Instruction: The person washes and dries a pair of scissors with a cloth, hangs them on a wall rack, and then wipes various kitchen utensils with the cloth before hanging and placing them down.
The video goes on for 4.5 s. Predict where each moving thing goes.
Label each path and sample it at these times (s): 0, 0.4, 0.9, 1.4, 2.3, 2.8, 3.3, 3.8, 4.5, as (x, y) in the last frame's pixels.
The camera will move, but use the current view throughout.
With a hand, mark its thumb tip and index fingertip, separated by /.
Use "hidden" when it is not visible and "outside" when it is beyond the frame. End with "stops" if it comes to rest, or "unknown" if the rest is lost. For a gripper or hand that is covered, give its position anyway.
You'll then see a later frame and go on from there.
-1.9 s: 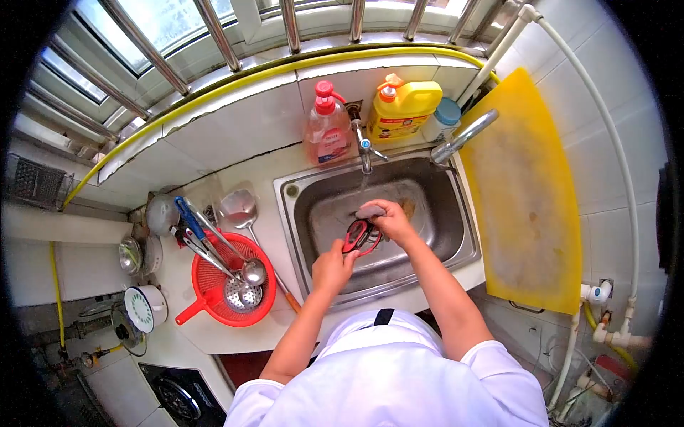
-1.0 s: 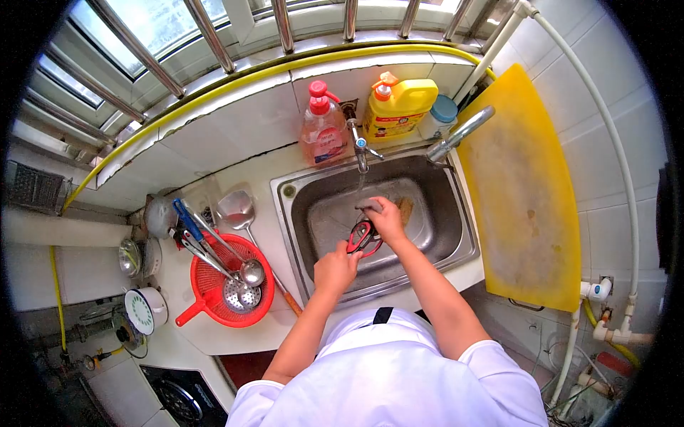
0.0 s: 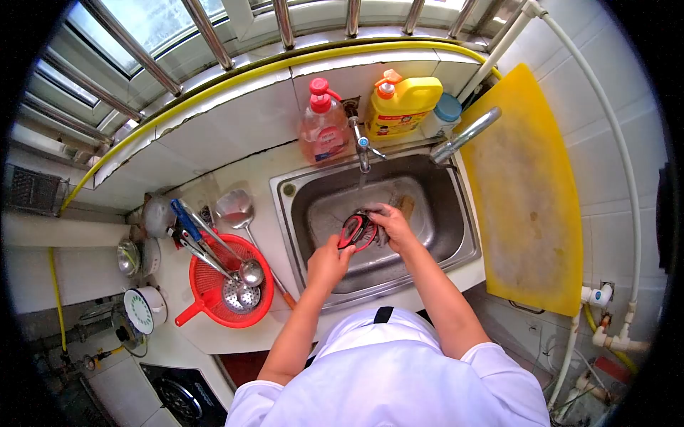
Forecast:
red and black scissors: (354, 236) (353, 211) (355, 200) (363, 206) (363, 205) (362, 215) (373, 217) (378, 217) (357, 210)
grey cloth: (377, 219) (382, 184) (376, 185) (373, 214) (372, 219) (399, 187) (402, 194) (406, 206) (354, 249)
left hand: (352, 245)/(338, 244) (353, 215)/(354, 216) (357, 205)/(357, 200) (360, 208)/(360, 204) (357, 228)/(357, 218) (346, 232)/(354, 222) (355, 227)/(366, 222) (360, 224)/(368, 221) (348, 224)/(351, 217)
right hand: (369, 213)/(364, 206) (370, 191)/(374, 184) (366, 183)/(374, 175) (358, 220)/(359, 216) (362, 221)/(361, 219) (390, 211)/(396, 189) (402, 223)/(392, 208) (408, 212)/(409, 204) (363, 183)/(358, 180)

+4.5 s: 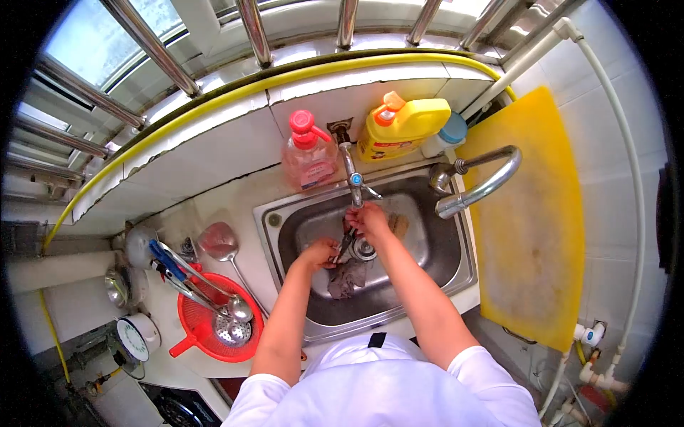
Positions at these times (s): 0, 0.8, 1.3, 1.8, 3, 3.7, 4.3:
red and black scissors: (348, 237) (364, 241) (383, 235) (369, 224) (368, 235) (375, 237) (373, 245)
grey cloth: (346, 280) (346, 280) (352, 273) (338, 272) (346, 216) (347, 224) (338, 226)
left hand: (339, 252)/(342, 243) (348, 249)/(356, 245) (355, 285)/(352, 281) (341, 284)/(340, 282) (355, 209)/(336, 211) (332, 225)/(328, 224) (330, 219)/(331, 219)
right hand: (355, 209)/(350, 205) (383, 243)/(374, 233) (394, 249)/(396, 235) (378, 235)/(387, 219) (374, 244)/(386, 228) (383, 252)/(394, 237) (376, 259)/(390, 245)

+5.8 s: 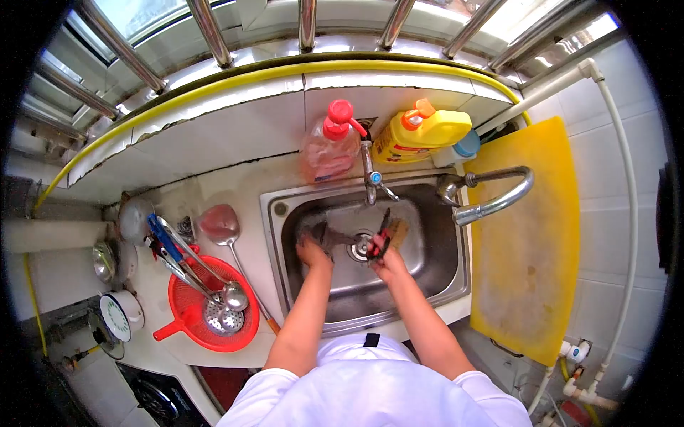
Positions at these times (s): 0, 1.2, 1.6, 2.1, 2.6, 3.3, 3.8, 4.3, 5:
red and black scissors: (382, 237) (387, 238) (391, 248) stops
grey cloth: (324, 236) (353, 210) (362, 231) (364, 225) (363, 227) (361, 241) (356, 233) (345, 220) (335, 216)
left hand: (303, 232)/(307, 228) (338, 204)/(349, 205) (350, 215)/(354, 216) (358, 206)/(367, 209) (364, 219)/(364, 217) (354, 214)/(358, 218) (351, 226)/(350, 222) (312, 212)/(313, 210) (349, 227)/(341, 212)
right hand: (375, 236)/(375, 240) (379, 251)/(386, 246) (360, 211)/(353, 214) (361, 204)/(354, 205) (364, 210)/(355, 213) (363, 214)/(353, 219) (363, 209)/(360, 206) (369, 221)/(369, 223) (361, 215)/(362, 214)

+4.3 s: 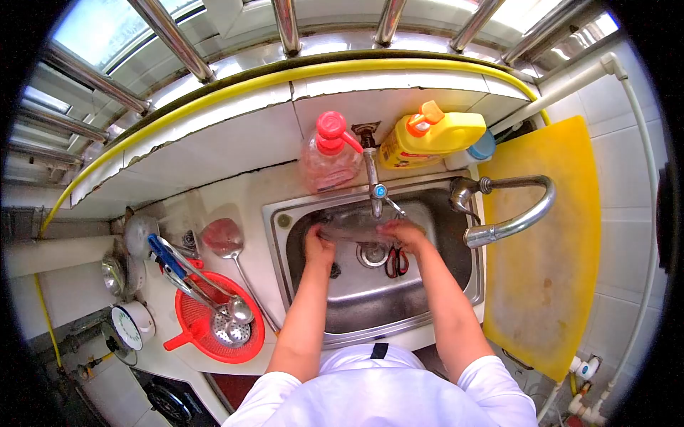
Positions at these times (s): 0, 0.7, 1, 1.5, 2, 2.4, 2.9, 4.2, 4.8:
grey cloth: (353, 227) (344, 222) (370, 225) (362, 222) (369, 279) (362, 285) (365, 272) (348, 289) (352, 301)
chrome tap lever: (395, 206) (395, 206) (395, 206) (393, 206) (379, 207) stops
left hand: (318, 221)/(319, 218) (359, 233)/(350, 217) (358, 217)/(355, 212) (368, 225)/(354, 221) (370, 292)/(363, 285) (361, 274)/(357, 257) (367, 248)/(373, 246) (345, 276)/(335, 275) (355, 300)/(351, 299)
right hand: (378, 228)/(379, 229) (369, 224)/(369, 223) (392, 230)/(394, 221) (396, 229)/(401, 205) (370, 263)/(356, 267) (364, 285)/(355, 275) (354, 290)/(353, 277) (401, 263)/(400, 256) (404, 254)/(404, 252)

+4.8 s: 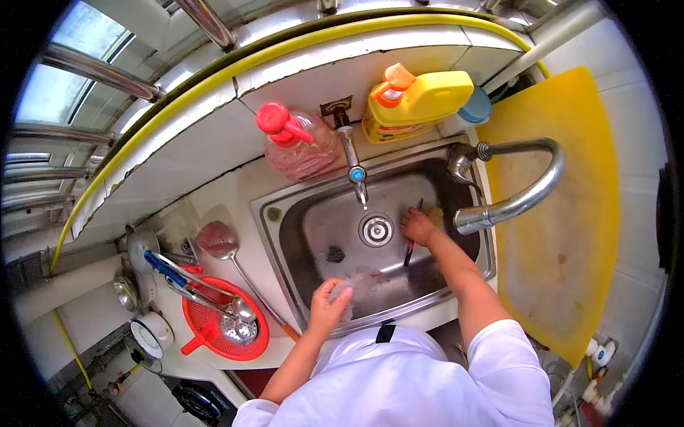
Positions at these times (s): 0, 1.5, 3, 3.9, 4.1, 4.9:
red and black scissors: (413, 235) (310, 365) (268, 408) (280, 375) (268, 400) (226, 412)
grey cloth: (348, 290) (233, 356) (239, 361) (272, 391) (326, 381) (293, 385)
left hand: (351, 290)/(348, 289) (157, 331)/(182, 314) (229, 374)/(268, 343) (278, 415)/(263, 365) (237, 413)/(249, 380) (159, 409)/(158, 379)
right hand: (409, 230)/(409, 227) (348, 390)/(342, 371) (313, 425)/(298, 421) (302, 399)/(316, 355) (338, 389)/(336, 350) (283, 390)/(278, 369)

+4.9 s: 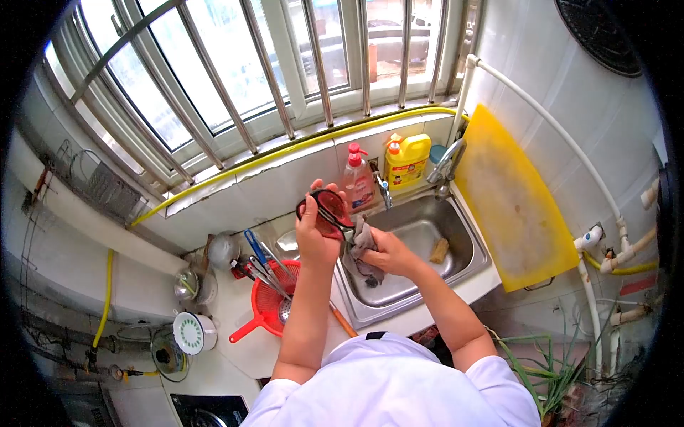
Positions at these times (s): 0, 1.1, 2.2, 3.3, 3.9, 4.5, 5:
red and black scissors: (338, 218) (354, 219) (371, 247) (379, 250) (374, 257) (377, 259) (376, 276)
grey cloth: (364, 252) (374, 225) (366, 232) (370, 241) (376, 236) (343, 240) (370, 233)
left hand: (308, 198)/(319, 182) (359, 225)/(340, 193) (371, 242)/(361, 227) (377, 228)/(355, 207) (363, 220)/(355, 211) (319, 224)/(339, 217) (372, 228)/(348, 212)
right hand: (359, 253)/(357, 238) (369, 225)/(366, 211) (384, 248)/(383, 241) (393, 240)/(362, 244) (396, 251)/(360, 279) (409, 260)/(369, 290) (371, 266)/(383, 251)

